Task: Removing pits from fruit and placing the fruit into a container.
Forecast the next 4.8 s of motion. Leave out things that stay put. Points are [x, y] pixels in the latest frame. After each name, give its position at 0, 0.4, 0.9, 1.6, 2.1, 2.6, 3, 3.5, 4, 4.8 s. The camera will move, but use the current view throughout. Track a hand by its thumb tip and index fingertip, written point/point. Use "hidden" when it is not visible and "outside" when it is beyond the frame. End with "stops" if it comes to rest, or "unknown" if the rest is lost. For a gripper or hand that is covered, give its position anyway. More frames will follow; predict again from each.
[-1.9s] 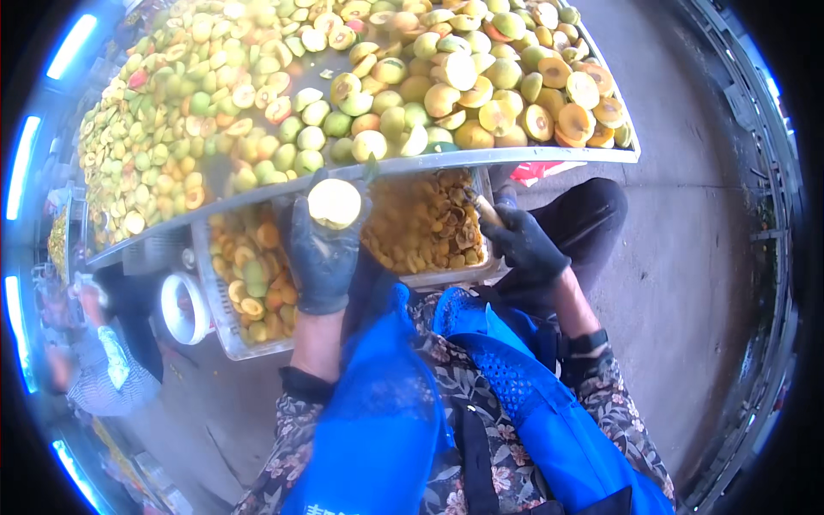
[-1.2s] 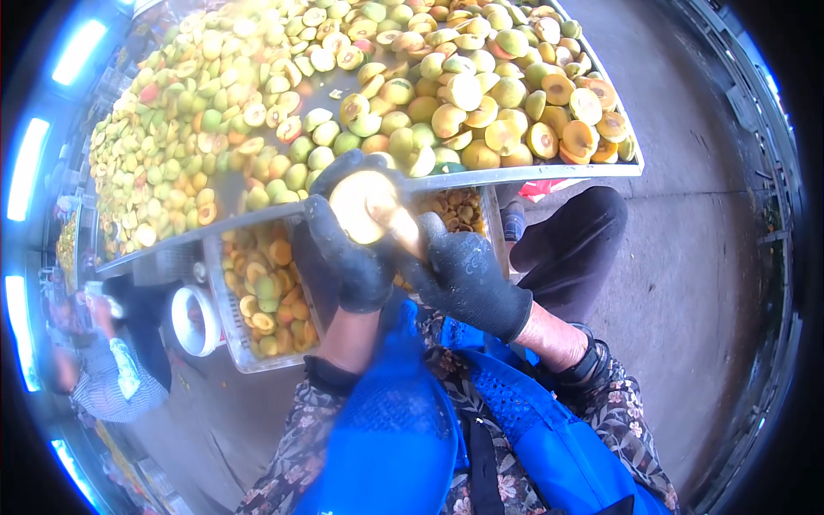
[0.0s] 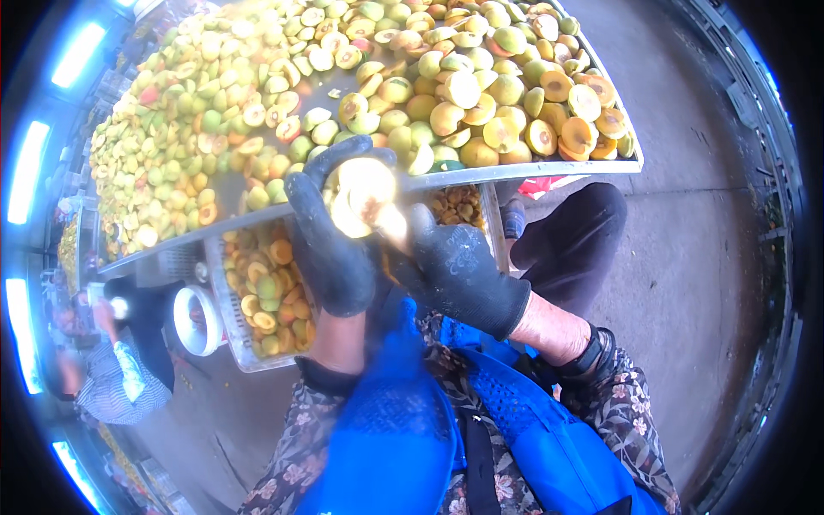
wooden-handled pitting knife: [391, 224] [390, 218] [390, 215] [400, 195] [400, 207] [395, 199] [403, 201] [402, 210] [407, 218] [437, 214]
yellow-green peach half: [360, 196] [360, 189] [357, 183] [383, 165] [383, 182] [374, 176] [387, 176] [388, 181] [388, 190] [375, 195]
left hand: [288, 178]/[358, 145] [305, 157]/[358, 138] [333, 152]/[353, 143] [382, 143]/[381, 124] [352, 143]/[396, 143] [337, 145]/[372, 136] [364, 135]/[394, 147] [340, 127]/[401, 148] [343, 138]/[401, 155] [389, 172]/[368, 152]
right hand: [398, 261]/[381, 218] [389, 252]/[387, 217] [393, 251]/[389, 232] [397, 234]/[403, 223] [397, 239]/[410, 213] [398, 236]/[402, 205] [403, 226]/[392, 208] [402, 246]/[415, 232] [410, 234]/[412, 227] [418, 240]/[411, 201]

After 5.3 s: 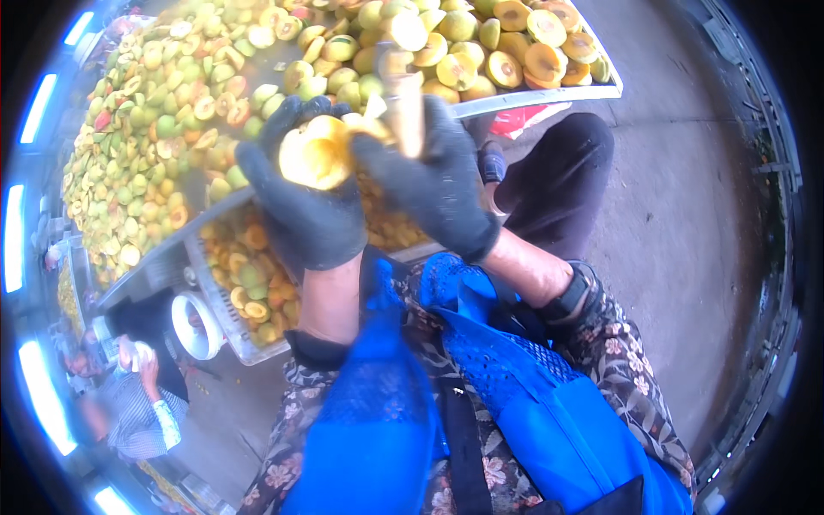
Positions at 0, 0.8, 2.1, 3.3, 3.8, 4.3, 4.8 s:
wooden-handled pitting knife: [407, 113] [349, 150] [436, 192] hidden [468, 198] stops
yellow-green peach half: [315, 153] [300, 202] [293, 287] hidden hidden hidden hidden
left hand: [287, 133]/[285, 108] [318, 172]/[253, 146] [274, 293]/[280, 278] [270, 257]/[254, 254] [263, 296]/[243, 305] [244, 268]/[225, 266] [251, 269]/[231, 270]
right hand: [359, 153]/[378, 119] [342, 203]/[334, 224] [437, 211]/[447, 199] [453, 218]/[461, 213] [469, 215]/[481, 215] [479, 218]/[483, 210] [468, 214]/[483, 212]

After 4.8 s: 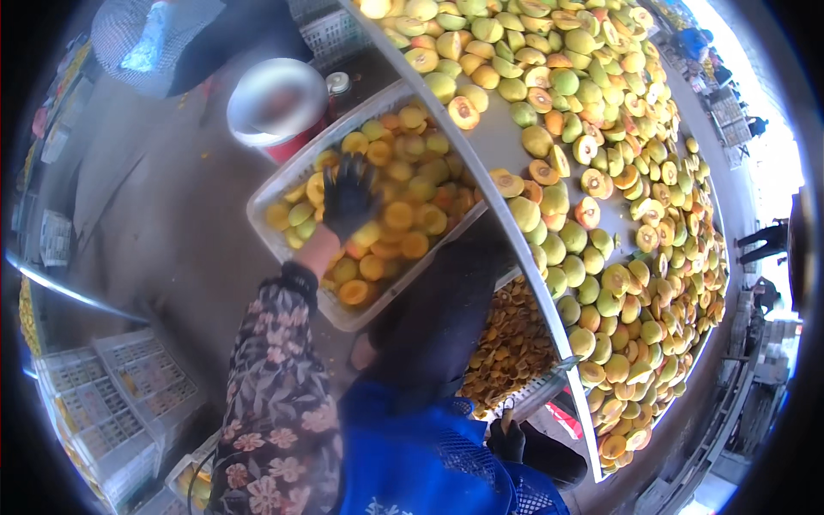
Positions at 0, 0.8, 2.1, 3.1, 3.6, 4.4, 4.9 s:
wooden-handled pitting knife: [507, 418] [495, 411] [607, 406] [585, 431] [584, 422] [577, 427] [561, 408]
yellow-orange peach half: hidden hidden [600, 371] [611, 425] [611, 418] [618, 432] [594, 369]
left hand: [371, 194]/[365, 165] [419, 186]/[413, 154] [613, 375]/[627, 330] [631, 417]/[629, 400] [636, 406]/[629, 401] [665, 411]/[641, 413] [622, 328]/[631, 358]
right hand: [494, 421]/[496, 428] [476, 420]/[484, 417] [592, 412]/[603, 400] [559, 445]/[599, 421] [558, 432]/[603, 411] [556, 446]/[569, 425] [547, 423]/[562, 405]

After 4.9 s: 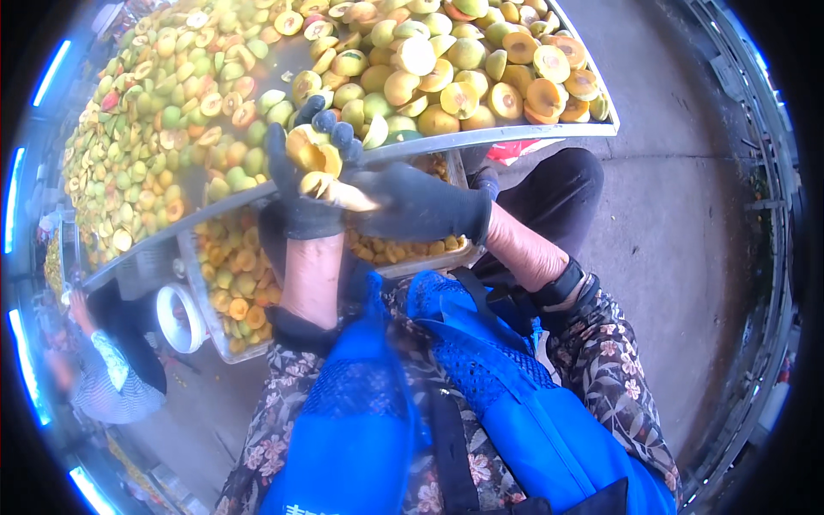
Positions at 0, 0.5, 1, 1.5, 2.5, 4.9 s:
wooden-handled pitting knife: [349, 196] [353, 163] [339, 243] [429, 228] [345, 176] [444, 230]
yellow-orange peach half: [313, 151] [319, 183] [309, 233] hidden hidden hidden
red-blushed peach half: [243, 115] [243, 115] [243, 115] [243, 115] [299, 172] hidden
left hand: [256, 130]/[314, 100] [258, 168]/[311, 138] [301, 218]/[303, 200] [238, 127]/[227, 118] [302, 150]/[265, 122] [233, 123]/[228, 114]
right hand: [358, 218]/[354, 190] [356, 193]/[352, 159] [350, 252]/[351, 233] [433, 239]/[433, 227] [344, 201]/[339, 160] [444, 242]/[452, 230]

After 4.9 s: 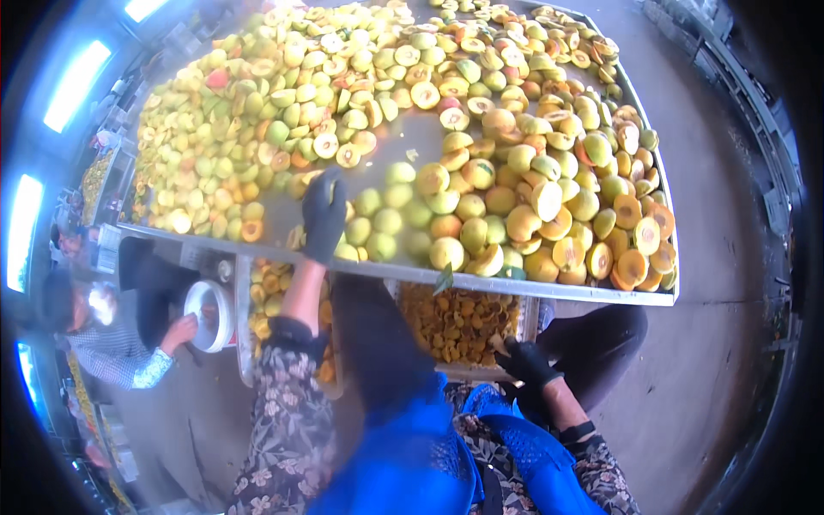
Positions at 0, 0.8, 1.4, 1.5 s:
wooden-handled pitting knife: [498, 345] [509, 345] [459, 327] [460, 328]
pale orange peach half: [364, 143] [367, 166] [438, 302] [440, 302]
left hand: [341, 182]/[337, 169] [363, 171]/[366, 154] [444, 289]/[446, 266] [443, 288]/[447, 266]
right hand: [496, 356]/[505, 347] [503, 361]/[507, 345] [453, 359]/[461, 315] [454, 360]/[463, 319]

